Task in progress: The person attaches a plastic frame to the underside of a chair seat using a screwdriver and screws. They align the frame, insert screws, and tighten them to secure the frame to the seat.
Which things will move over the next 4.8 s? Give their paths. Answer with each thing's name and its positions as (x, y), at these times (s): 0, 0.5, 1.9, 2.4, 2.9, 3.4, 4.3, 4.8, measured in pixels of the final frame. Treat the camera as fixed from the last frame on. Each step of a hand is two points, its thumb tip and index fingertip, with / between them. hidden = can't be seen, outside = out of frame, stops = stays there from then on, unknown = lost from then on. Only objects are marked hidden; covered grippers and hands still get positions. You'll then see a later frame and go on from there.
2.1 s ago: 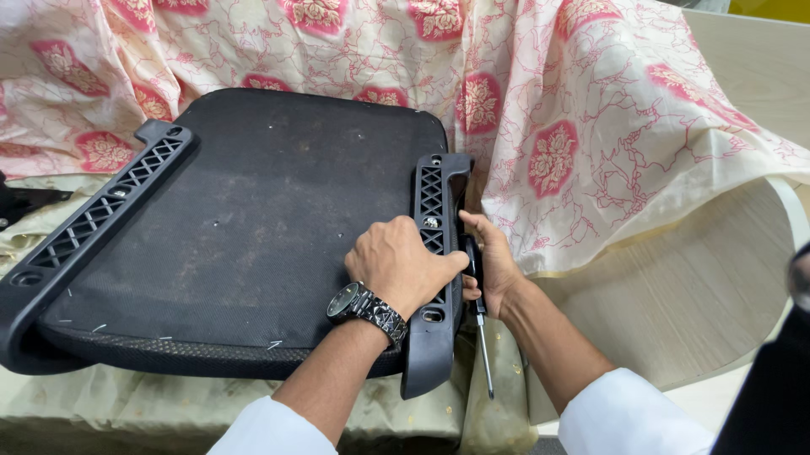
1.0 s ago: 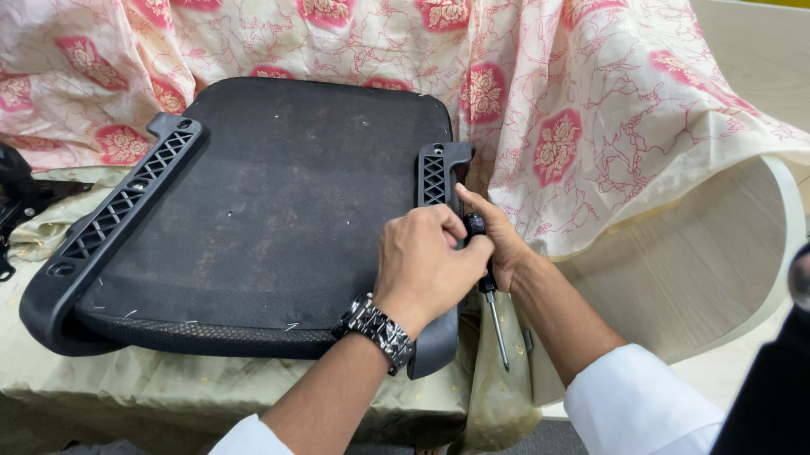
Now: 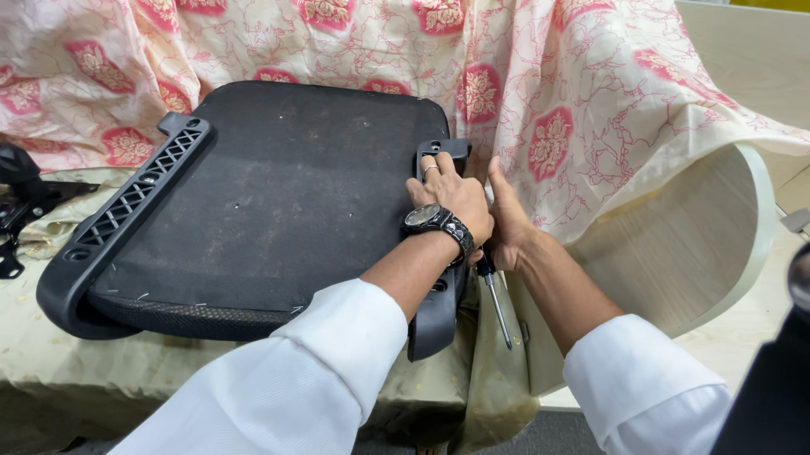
black-handled screwdriver: (487, 270) (483, 263) (413, 115) (412, 112) (421, 103) (464, 98) (446, 89) (432, 97)
black plastic armrest frame: (438, 250) (437, 241) (440, 239) stops
left hand: (483, 226)/(471, 213) (490, 218)/(479, 197) (429, 68)/(402, 45) (428, 65)/(402, 41) (438, 67)/(415, 29) (495, 70)/(494, 18) (483, 43)/outside (466, 52)/(428, 24)
right hand: (501, 154)/(447, 208) (505, 153)/(456, 203) (437, 222)/(468, 192) (438, 222)/(468, 191) (437, 218)/(466, 187) (437, 213)/(461, 181) (437, 210)/(430, 217) (435, 213)/(428, 221)

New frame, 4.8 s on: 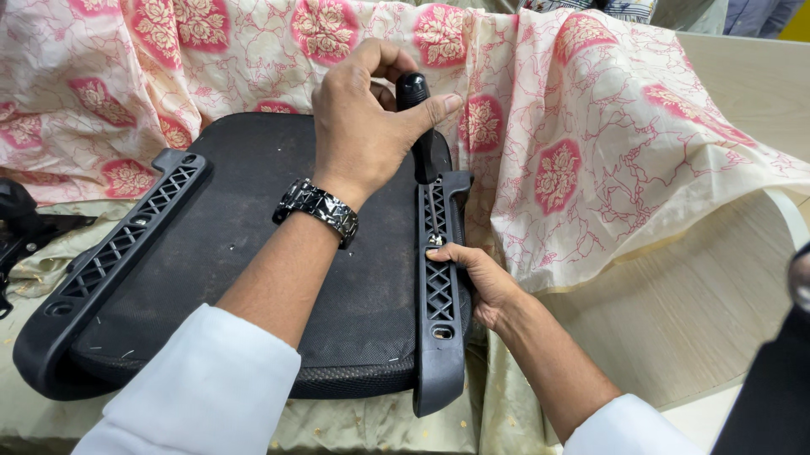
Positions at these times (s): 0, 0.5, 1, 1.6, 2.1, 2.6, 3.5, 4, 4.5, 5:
black-handled screwdriver: (421, 147) (438, 148) (453, 151) stops
left hand: (452, 103)/(414, 77) (465, 98)/(465, 68) (486, 109)/(487, 60) (480, 128)/(480, 60) (464, 103)/(479, 52) (461, 100)/(471, 56) (494, 110)/(470, 75) (498, 119)/(469, 78) (464, 127)/(470, 73) (471, 143)/(466, 78)

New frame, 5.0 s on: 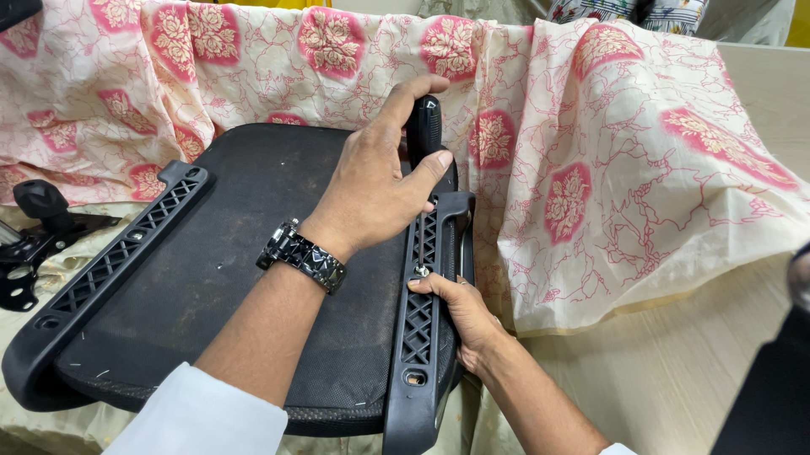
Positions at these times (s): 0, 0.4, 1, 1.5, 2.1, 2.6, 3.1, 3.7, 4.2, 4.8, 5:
black-handled screwdriver: (425, 171) (405, 182) (378, 172) (377, 165) (388, 159) (402, 153) (360, 98) (414, 241) (423, 245) (430, 252) (433, 248)
left hand: (441, 163)/(437, 93) (455, 169)/(412, 99) (417, 146)/(385, 67) (418, 147)/(394, 81) (421, 134)/(412, 62) (435, 163)/(428, 60) (379, 66)/(363, 39) (413, 264)/(425, 242) (419, 266)/(420, 240) (421, 264)/(421, 241) (419, 265)/(425, 234)

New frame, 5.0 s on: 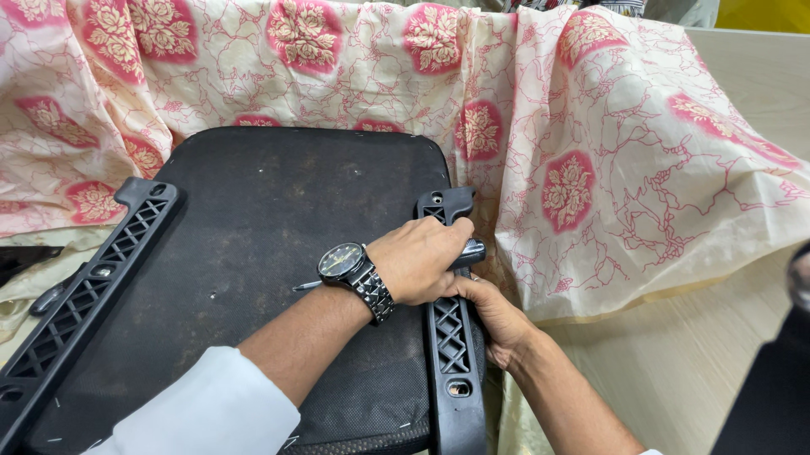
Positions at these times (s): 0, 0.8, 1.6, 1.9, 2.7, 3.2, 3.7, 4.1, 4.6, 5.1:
black-handled screwdriver: (461, 255) (452, 219) (69, 337) outside (72, 317) (88, 302) (100, 302) hidden hidden hidden
black plastic armrest frame: (449, 315) (450, 313) (456, 313) (465, 305) (465, 295) (460, 294) (456, 295) (453, 296) (425, 307) (441, 322)
black chair seat with armrest: (257, 291) (257, 291) (257, 291) (257, 291) (257, 291) (257, 291) (257, 291) (259, 282) (256, 285) (285, 292)
small silver screw: hidden hidden (201, 240) (80, 248) hidden hidden hidden hidden hidden hidden
left hand: (448, 274)/(451, 242) (454, 247)/(440, 233) (185, 242)/(180, 250) (47, 278)/(40, 272) (125, 321)/(102, 317) (116, 319)/(109, 305) (127, 287)/(112, 286) (114, 259)/(149, 270) (110, 264)/(132, 276) (133, 269)/(153, 274)
right hand: (442, 288)/(433, 289) (436, 287)/(436, 294) (443, 292)/(436, 303) (449, 286)/(448, 297) (447, 273)/(441, 286) (442, 269)/(437, 281) (438, 274)/(430, 283) (432, 271)/(429, 280) (401, 278)/(411, 250) (428, 289)/(426, 290)

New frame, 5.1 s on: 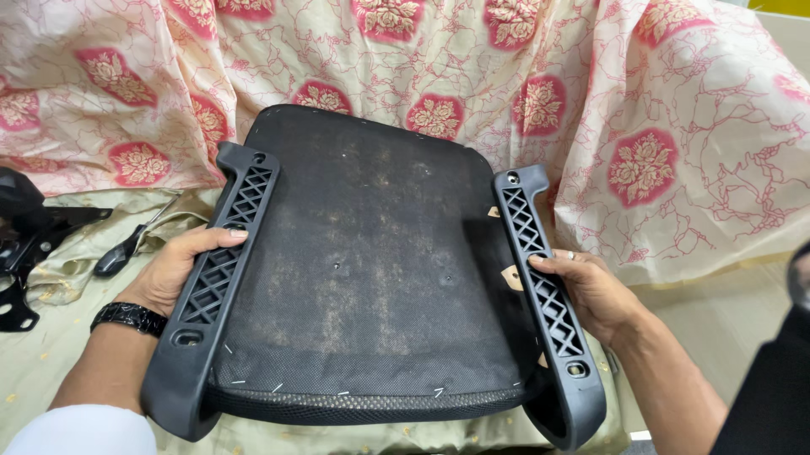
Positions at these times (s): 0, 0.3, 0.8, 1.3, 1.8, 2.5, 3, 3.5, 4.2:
black plastic armrest frame: (547, 293) (605, 295) (630, 288) (639, 273) (663, 267) (575, 280) (278, 297) (64, 325) outside
left hand: (238, 237)/(251, 243) (243, 234)/(257, 237) (265, 242)/(270, 237) (278, 239)/(285, 244) (360, 213)/(328, 187) (426, 296)/(415, 291) (131, 300)/(156, 304) outside outside
right hand: (535, 262)/(526, 264) (596, 255)/(586, 271) (638, 234)/(633, 259) (643, 207)/(640, 242) (644, 224)/(661, 227) (708, 219)/(610, 194) (387, 230)/(383, 234) (170, 269)/(199, 249) (150, 272)/(173, 260)

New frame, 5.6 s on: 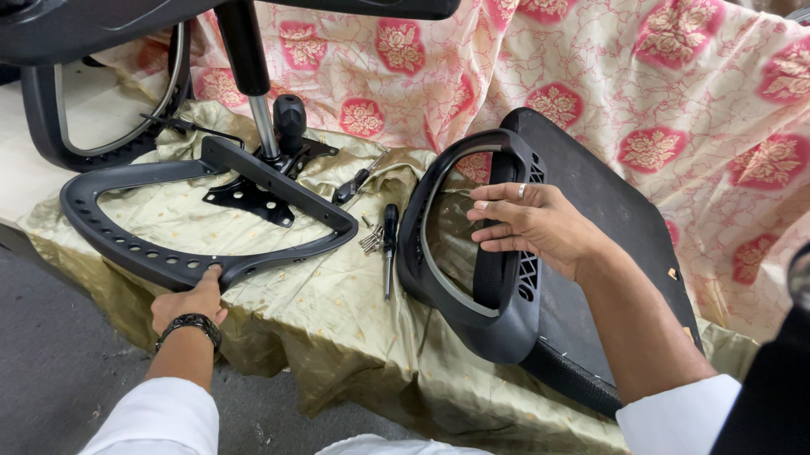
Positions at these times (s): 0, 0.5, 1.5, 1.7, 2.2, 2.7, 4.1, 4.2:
black plastic armrest frame: (205, 212) (212, 209) (320, 234) stops
black chair seat with armrest: (585, 265) (585, 265) (576, 275) (569, 276) (551, 275) (533, 272) (557, 266) (558, 262)
left hand: (217, 264)/(207, 297) (205, 250)/(165, 272) (526, 193)/(480, 186) (528, 196)/(503, 203) (527, 199)/(515, 212) (520, 191)/(511, 205) (551, 192)/(544, 193) (560, 192)/(553, 191)
right hand: (484, 203)/(475, 198) (524, 203)/(513, 198) (703, 298)/(689, 296) (708, 315)/(695, 313) (662, 339)/(663, 336) (651, 337)/(664, 346) (708, 333)/(667, 345) (711, 335)/(667, 345)

